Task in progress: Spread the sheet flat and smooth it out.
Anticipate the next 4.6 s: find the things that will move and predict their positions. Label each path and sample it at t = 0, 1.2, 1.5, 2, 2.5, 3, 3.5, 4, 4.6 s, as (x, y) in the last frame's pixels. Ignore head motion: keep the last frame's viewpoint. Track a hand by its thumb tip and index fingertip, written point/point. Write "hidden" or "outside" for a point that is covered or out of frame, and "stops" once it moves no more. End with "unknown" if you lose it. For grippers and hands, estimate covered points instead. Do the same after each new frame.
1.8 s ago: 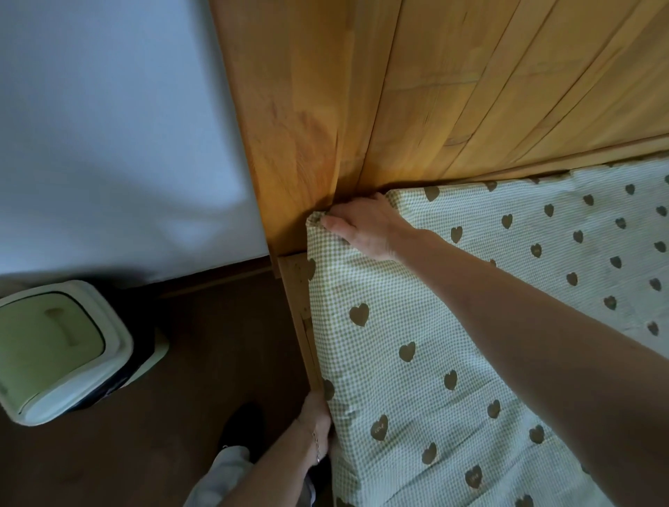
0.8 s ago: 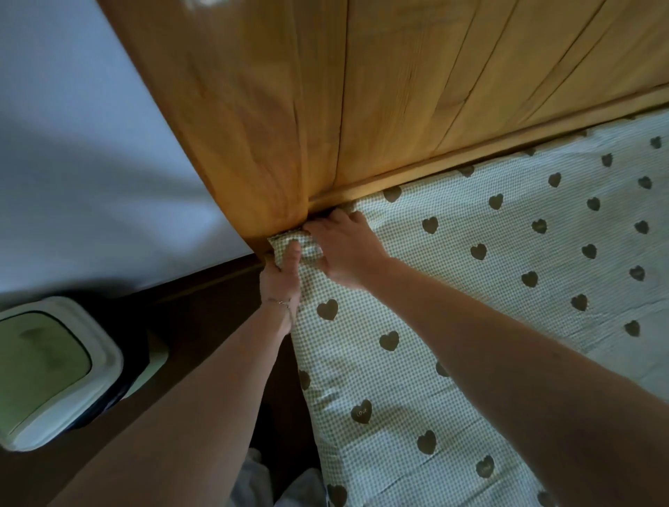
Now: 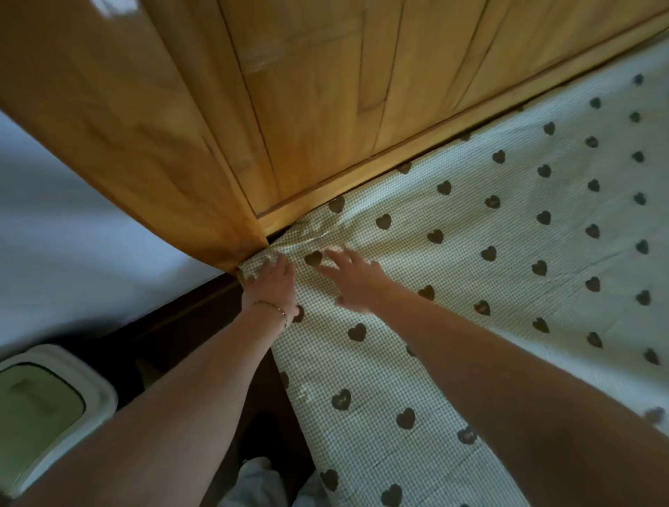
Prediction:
checked bed sheet with brown hearts: (491, 272) outside outside outside (585, 237) (592, 195) (625, 174) outside outside
left hand: (296, 304)/(292, 256) outside outside (403, 336)/(424, 296) (401, 215)/(401, 179) (432, 197)/(433, 159) (471, 205)/(479, 143) (542, 163)/(548, 98) (534, 166)/(537, 108)
right hand: (335, 300)/(315, 259) outside outside (506, 428)/(512, 389) (413, 186)/(436, 159) (437, 162)/(438, 148) (500, 131)/(514, 111) (551, 114)/(564, 88) (553, 96)/(566, 85)

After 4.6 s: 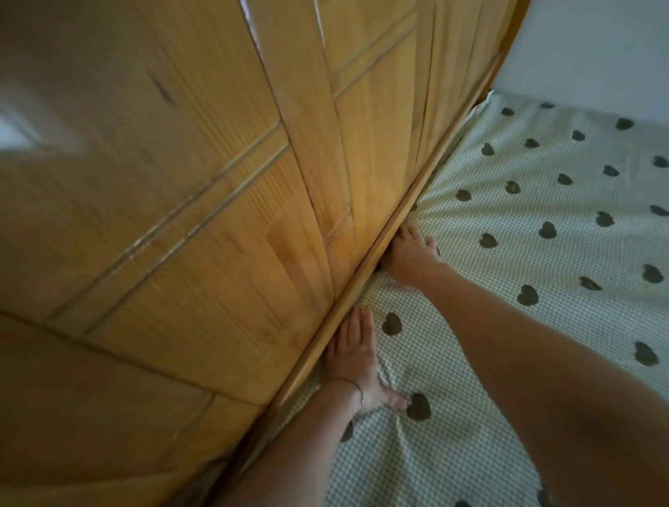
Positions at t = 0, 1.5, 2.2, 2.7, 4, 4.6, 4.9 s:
checked bed sheet with brown hearts: (544, 272) outside hidden hidden hidden hidden hidden
left hand: (407, 399)/(365, 304) outside unknown
right hand: (382, 261)/(392, 236) outside unknown

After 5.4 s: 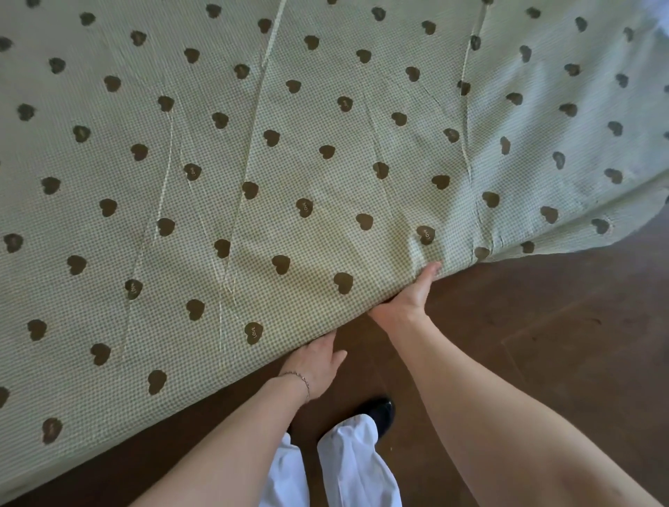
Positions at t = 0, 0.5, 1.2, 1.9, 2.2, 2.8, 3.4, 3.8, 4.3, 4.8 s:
checked bed sheet with brown hearts: (261, 178) (336, 142) (462, 68) (444, 80) (434, 77) (468, 91) (529, 56) (571, 13) (616, 1) (591, 14)
left hand: (346, 345)/(336, 314) (425, 306)/(419, 301) (488, 246)/(517, 233) (490, 196)/(477, 197) (519, 215)/(523, 230) (511, 203)/(508, 214) (666, 209)/(661, 209) (639, 184)/(621, 181) unknown
right hand: (437, 254)/(389, 263) (472, 259)/(455, 277) (577, 206)/(536, 220) (616, 190)/(564, 212) (646, 172)/(580, 197) outside/(599, 172) outside outside outside outside

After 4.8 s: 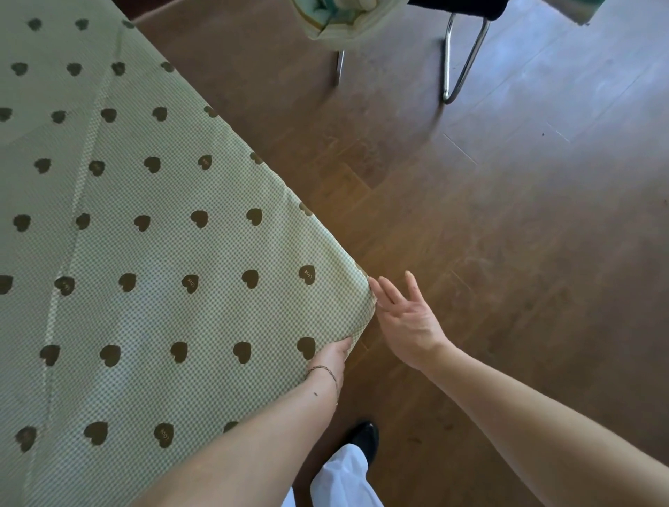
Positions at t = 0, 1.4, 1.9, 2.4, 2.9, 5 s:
checked bed sheet with brown hearts: (146, 251) (116, 286) outside outside outside outside
left hand: (318, 393)/(333, 363) (362, 383)/(365, 370) (287, 381)/(271, 333) (187, 461)/(141, 411) outside/(37, 502) (222, 149)/(172, 141)
right hand: (387, 317)/(373, 293) (349, 277)/(345, 276) (306, 328)/(305, 282) (217, 420)/(196, 366) (126, 479)/(109, 430) (243, 120)/(244, 122)

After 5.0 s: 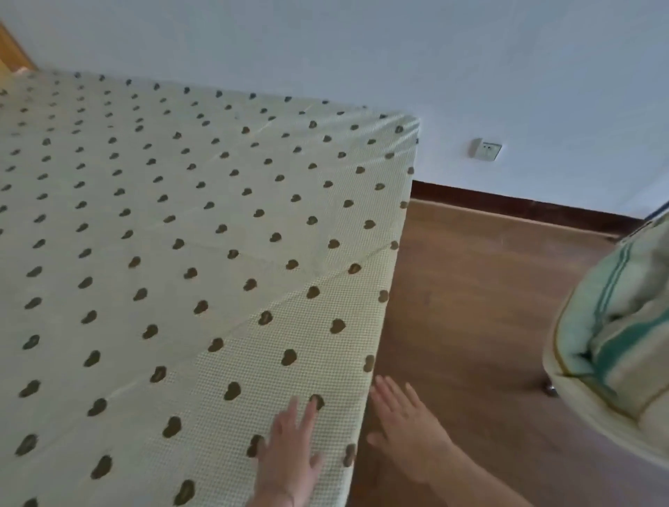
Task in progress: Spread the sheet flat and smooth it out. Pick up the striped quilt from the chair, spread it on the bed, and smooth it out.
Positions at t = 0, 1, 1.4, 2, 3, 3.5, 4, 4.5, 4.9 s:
checked bed sheet with brown hearts: (188, 251) (246, 222) (294, 189) (309, 128) (193, 190) (208, 296) (200, 306) stops
left hand: (324, 433)/(303, 381) (365, 283)/(346, 255) (389, 247)/(370, 231) (398, 183)/(382, 169) (338, 306)/(315, 282) (336, 390)/(315, 351) (359, 506)/(333, 459) (476, 274)/(451, 238) outside
right hand: (365, 434)/(381, 408) (357, 255)/(351, 235) (368, 211)/(363, 194) (400, 154)/(395, 141) (368, 256)/(346, 239) (334, 358)/(312, 328) (397, 474)/(368, 448) (657, 353)/(627, 312) outside

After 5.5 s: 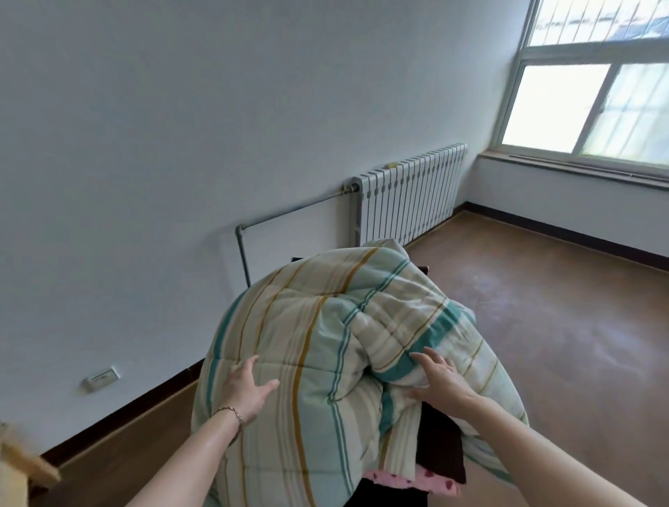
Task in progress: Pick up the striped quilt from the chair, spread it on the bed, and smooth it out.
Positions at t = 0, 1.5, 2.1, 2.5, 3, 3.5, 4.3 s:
striped quilt: (340, 361) (339, 338) (340, 344) (337, 345) (336, 344) (342, 337) (348, 306)
left hand: (276, 381)/(255, 358) (264, 332)/(241, 337) (265, 336)/(241, 338) (270, 329)/(243, 336) (272, 332)/(258, 340) (282, 322)/(285, 328) (294, 290)/(311, 293)
right hand: (406, 391)/(411, 350) (408, 333)/(410, 316) (402, 330)/(412, 320) (409, 334)/(414, 323) (406, 333)/(415, 324) (404, 323)/(413, 320) (413, 269)/(412, 269)

